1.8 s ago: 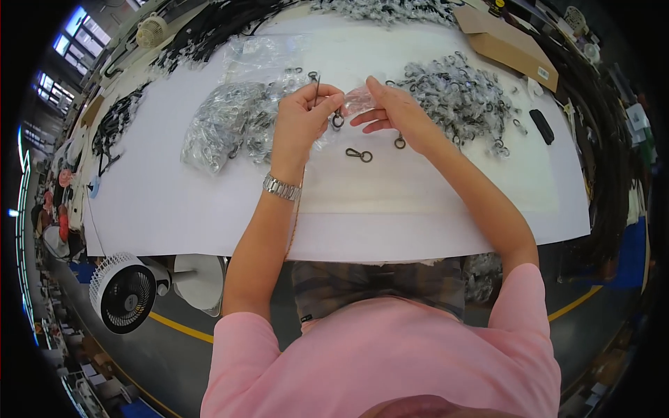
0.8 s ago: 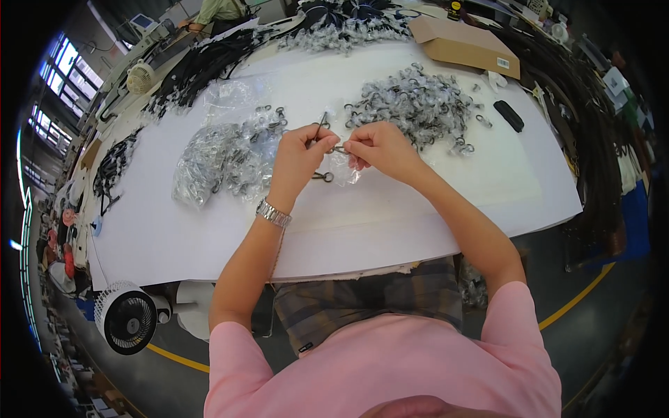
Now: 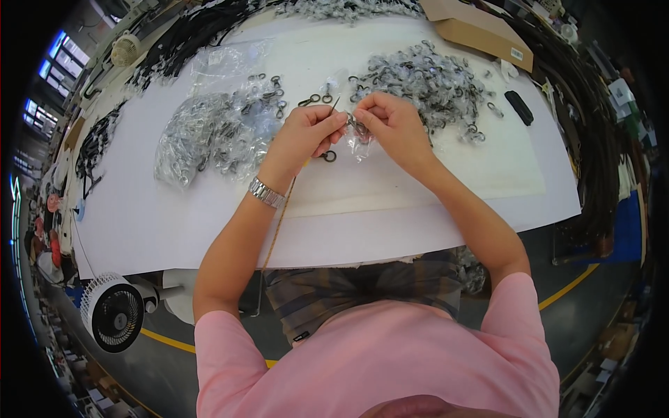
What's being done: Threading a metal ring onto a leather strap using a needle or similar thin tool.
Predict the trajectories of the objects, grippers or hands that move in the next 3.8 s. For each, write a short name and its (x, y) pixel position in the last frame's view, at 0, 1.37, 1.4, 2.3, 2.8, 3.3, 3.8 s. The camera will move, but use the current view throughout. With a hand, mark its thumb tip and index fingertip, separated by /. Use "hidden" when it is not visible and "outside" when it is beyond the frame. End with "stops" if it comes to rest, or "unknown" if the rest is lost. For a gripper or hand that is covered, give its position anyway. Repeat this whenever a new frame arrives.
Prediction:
thin needle tool with yellow end and cord: (330, 112) (340, 130) (340, 129) (322, 109) (314, 112) (326, 109) (318, 104)
metal ring clasp with clear plastic sleeve: (353, 124) (360, 112) (360, 113) (349, 106) (352, 109) (357, 108) (346, 126)
left hand: (347, 114)/(345, 130) (362, 116)/(370, 127) (363, 117)/(372, 127) (343, 110)/(347, 116) (342, 108)/(346, 107) (349, 109)/(349, 120) (341, 111)/(341, 115)
right hand: (360, 111)/(362, 116) (370, 94)/(348, 104) (371, 94)/(348, 104) (385, 88)/(367, 96) (379, 91)/(359, 94) (367, 101)/(355, 96) (350, 120)/(340, 118)

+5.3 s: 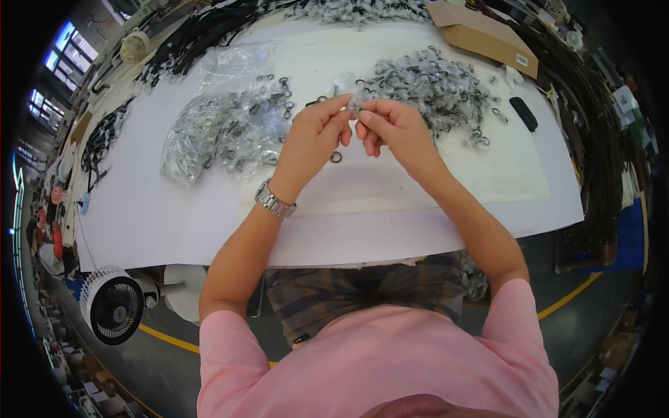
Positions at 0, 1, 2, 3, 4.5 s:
thin needle tool with yellow end and cord: hidden (299, 90) (332, 110) (334, 122) (319, 116)
metal ring clasp with clear plastic sleeve: hidden (323, 103) (352, 122) (354, 121) (357, 108)
left hand: (345, 111)/(357, 99) (309, 92)/(313, 103) (338, 114)/(334, 117) (357, 120)/(363, 131) (351, 112)/(346, 120)
right hand: (366, 111)/(358, 119) (341, 104)/(339, 110) (351, 132)/(349, 138) (367, 96)/(339, 104) (379, 89)/(357, 90)

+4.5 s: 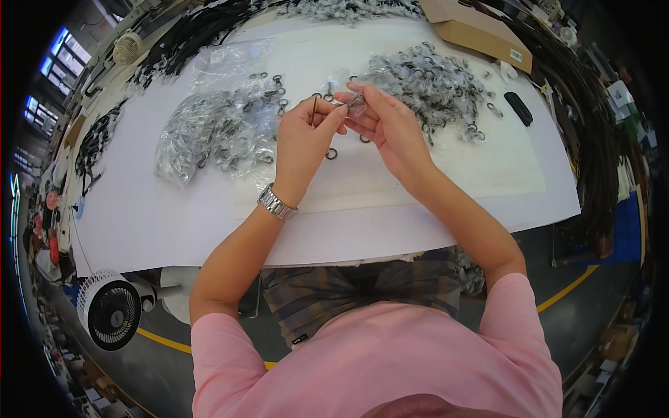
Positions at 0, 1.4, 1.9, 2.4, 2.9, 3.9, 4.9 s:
thin needle tool with yellow end and cord: (314, 113) (316, 110) (319, 113) (317, 124) (329, 107) (274, 100) (326, 118)
metal ring clasp with clear plastic sleeve: (351, 104) (336, 124) (341, 122) (340, 124) (368, 104) hidden hidden
metal ring clasp with clear plastic sleeve: hidden hidden hidden hidden hidden (304, 107) (341, 118)
left hand: (345, 108)/(341, 117) (336, 111)/(339, 115) (327, 109)/(346, 107) (333, 129)/(361, 116) (328, 106)/(342, 105) (293, 97)/(292, 111) (338, 115)/(324, 125)
right hand: (374, 85)/(351, 87) (345, 128)/(351, 133) (351, 118)/(350, 135) (348, 124)/(358, 134) (375, 93)/(364, 97) (318, 104)/(315, 110) (345, 122)/(341, 133)

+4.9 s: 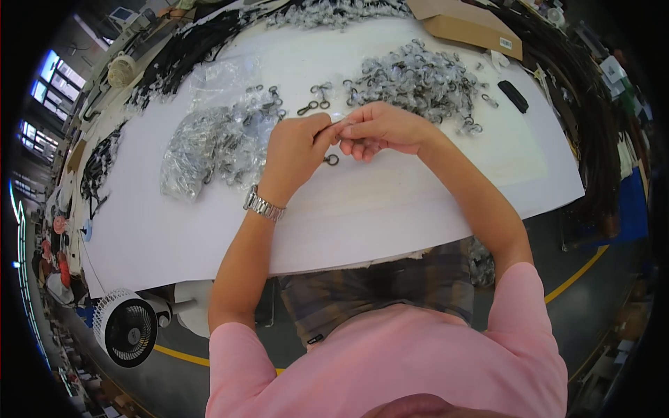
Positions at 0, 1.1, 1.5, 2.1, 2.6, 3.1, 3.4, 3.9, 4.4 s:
thin needle tool with yellow end and cord: (325, 127) (334, 122) (324, 126) (310, 116) (317, 121) (315, 113) (318, 117) (306, 114) (313, 130)
metal ring clasp with clear plastic sleeve: (340, 126) (363, 118) (357, 120) (355, 110) (348, 112) (351, 130) (345, 129) stops
left hand: (337, 124)/(324, 134) (357, 118)/(362, 128) (353, 129)/(354, 124) (341, 112)/(345, 111) (349, 117)/(345, 126) (342, 111)/(345, 120) (343, 117)/(342, 118) (330, 110)/(333, 108) (332, 126)/(353, 115)
right hand: (344, 130)/(341, 141) (367, 90)/(346, 104) (367, 94)/(348, 107) (377, 85)/(355, 94) (362, 104)/(346, 103) (349, 122)/(332, 117) (346, 128)/(341, 131) (350, 128)/(351, 132) (355, 118)/(354, 135)

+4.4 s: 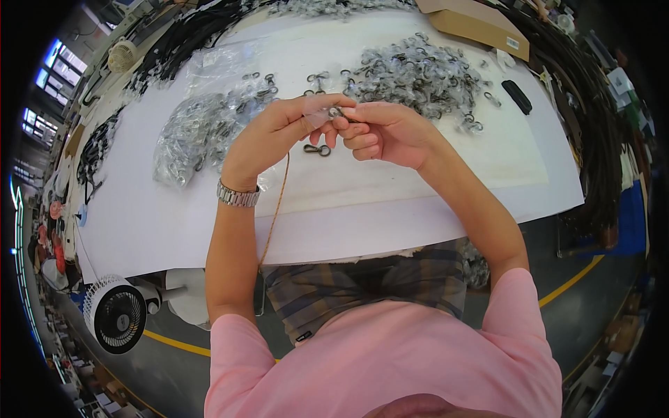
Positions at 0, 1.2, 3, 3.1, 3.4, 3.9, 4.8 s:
thin needle tool with yellow end and cord: (305, 116) (245, 69) (311, 95) (314, 94) (326, 113) (309, 95) (308, 108)
metal ring clasp with clear plastic sleeve: hidden hidden (341, 116) (341, 117) (353, 127) (360, 96) (347, 107)
left hand: (325, 113)/(348, 102) (256, 73)/(270, 69) (334, 99)/(331, 108) (336, 100)/(333, 109) (342, 112)/(327, 127) (329, 99)/(325, 100) (339, 111)/(343, 108)
right hand: (350, 105)/(348, 123) (332, 93)/(324, 91) (343, 123)/(345, 130) (343, 122)/(345, 129) (348, 123)/(344, 133) (355, 87)/(344, 98) (365, 83)/(346, 91)

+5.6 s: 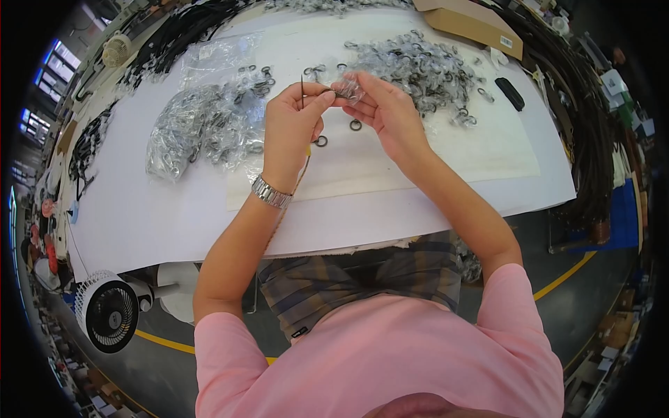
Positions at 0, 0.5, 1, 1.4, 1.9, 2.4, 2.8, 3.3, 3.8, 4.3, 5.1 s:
thin needle tool with yellow end and cord: (302, 96) (316, 111) (307, 94) (311, 91) (296, 88) (311, 109) (323, 104) (223, 67) (228, 65) (259, 76) (294, 82)
metal ring clasp with clear plastic sleeve: (345, 92) (347, 98) (339, 113) (332, 106) (322, 99) (335, 103) (336, 99) hidden hidden hidden hidden
metal ring clasp with clear plastic sleeve: hidden hidden hidden hidden hidden hidden hidden hidden hidden (312, 103) (330, 97)
left hand: (331, 89)/(334, 89) (343, 102)/(342, 117) (331, 91)/(334, 100) (330, 96)/(330, 99) (305, 86)/(319, 86) (328, 112)/(345, 96) (324, 103)/(337, 93) (229, 69)/(244, 62) (232, 69)/(246, 62) (267, 73)/(276, 77) (313, 86)/(311, 95)
right hand: (368, 72)/(348, 77) (359, 94)/(344, 87) (341, 103)/(322, 97) (338, 113)/(330, 118) (339, 108)/(339, 126) (348, 106)/(348, 124) (343, 105)/(342, 122) (309, 86)/(308, 74) (266, 129)/(267, 122) (308, 80)/(296, 85) (355, 65)/(356, 89)

